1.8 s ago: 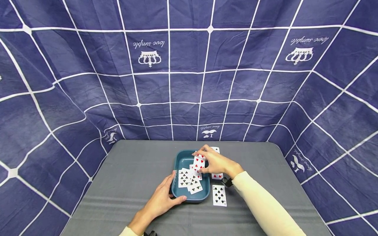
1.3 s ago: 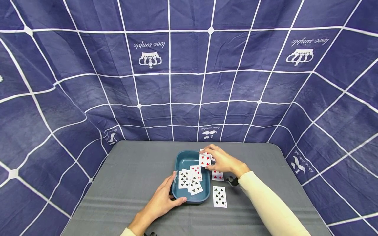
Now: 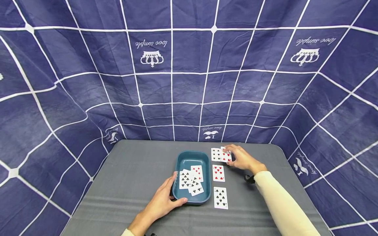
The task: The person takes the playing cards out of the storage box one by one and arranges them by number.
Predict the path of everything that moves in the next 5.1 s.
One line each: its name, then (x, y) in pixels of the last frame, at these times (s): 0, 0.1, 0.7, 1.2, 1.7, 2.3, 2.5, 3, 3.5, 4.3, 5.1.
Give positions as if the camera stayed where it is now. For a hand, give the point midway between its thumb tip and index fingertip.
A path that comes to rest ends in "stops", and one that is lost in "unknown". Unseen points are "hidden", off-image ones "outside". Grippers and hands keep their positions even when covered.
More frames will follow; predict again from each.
right hand: (225, 159) (226, 159) (229, 159) (230, 159) (230, 159) (230, 159) (230, 159) (227, 158) (222, 160) (202, 164) (184, 172)

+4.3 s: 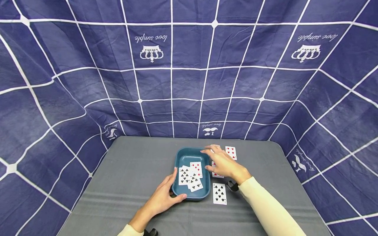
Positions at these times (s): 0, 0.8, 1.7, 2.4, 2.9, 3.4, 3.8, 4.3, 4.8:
right hand: (201, 161) (184, 168) (178, 180) (178, 181) (178, 183) (179, 183) (179, 179) (179, 175) (182, 172)

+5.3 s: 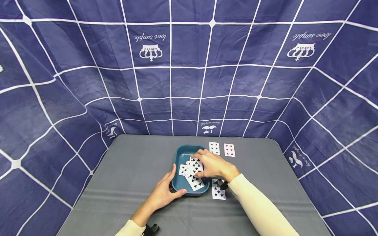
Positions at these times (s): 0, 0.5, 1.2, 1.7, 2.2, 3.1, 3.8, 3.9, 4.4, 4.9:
eight of clubs card: (197, 167) (205, 169) (213, 171) (223, 177) (232, 183) (237, 189) (238, 191) (238, 191) (236, 195) (236, 195)
right hand: (190, 168) (199, 171) (209, 174) (219, 180) (227, 186) (233, 193) (233, 195) (233, 195) (226, 188) (205, 180)

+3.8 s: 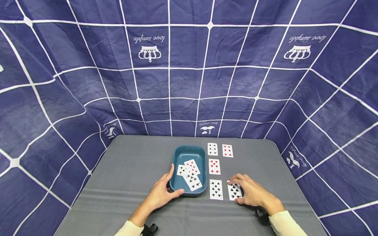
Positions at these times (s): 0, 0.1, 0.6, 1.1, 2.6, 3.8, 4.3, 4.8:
seven of clubs card: (193, 181) (193, 181) (193, 181) (193, 181) (191, 182) (187, 179) (191, 174) (200, 167)
right hand: (230, 195) (230, 195) (223, 188) (203, 180) (187, 187) (182, 181) (186, 178) (197, 172)

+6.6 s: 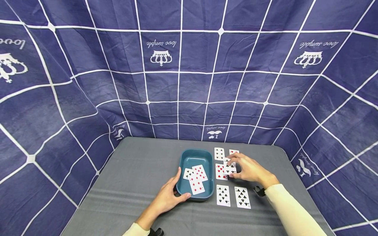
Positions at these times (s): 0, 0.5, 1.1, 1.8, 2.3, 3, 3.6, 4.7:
seven of clubs card: (230, 167) (232, 168) (234, 170) (237, 173) stops
right hand: (228, 173) (230, 174) (232, 177) (234, 179) (234, 180) (234, 180) (230, 174) (198, 175)

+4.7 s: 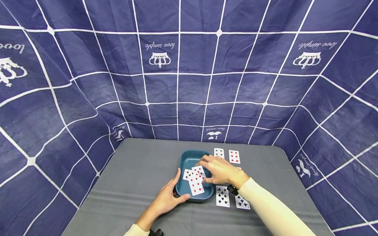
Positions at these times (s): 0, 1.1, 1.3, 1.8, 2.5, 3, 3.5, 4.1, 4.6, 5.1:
six of diamonds card: (196, 186) (195, 186) (195, 187) (193, 185) (195, 179) (197, 173) (200, 167) (209, 163) (221, 159) (235, 156)
right hand: (197, 176) (191, 190) (191, 189) (190, 190) (190, 183) (192, 176) (197, 171) (207, 166) (220, 161) (236, 158)

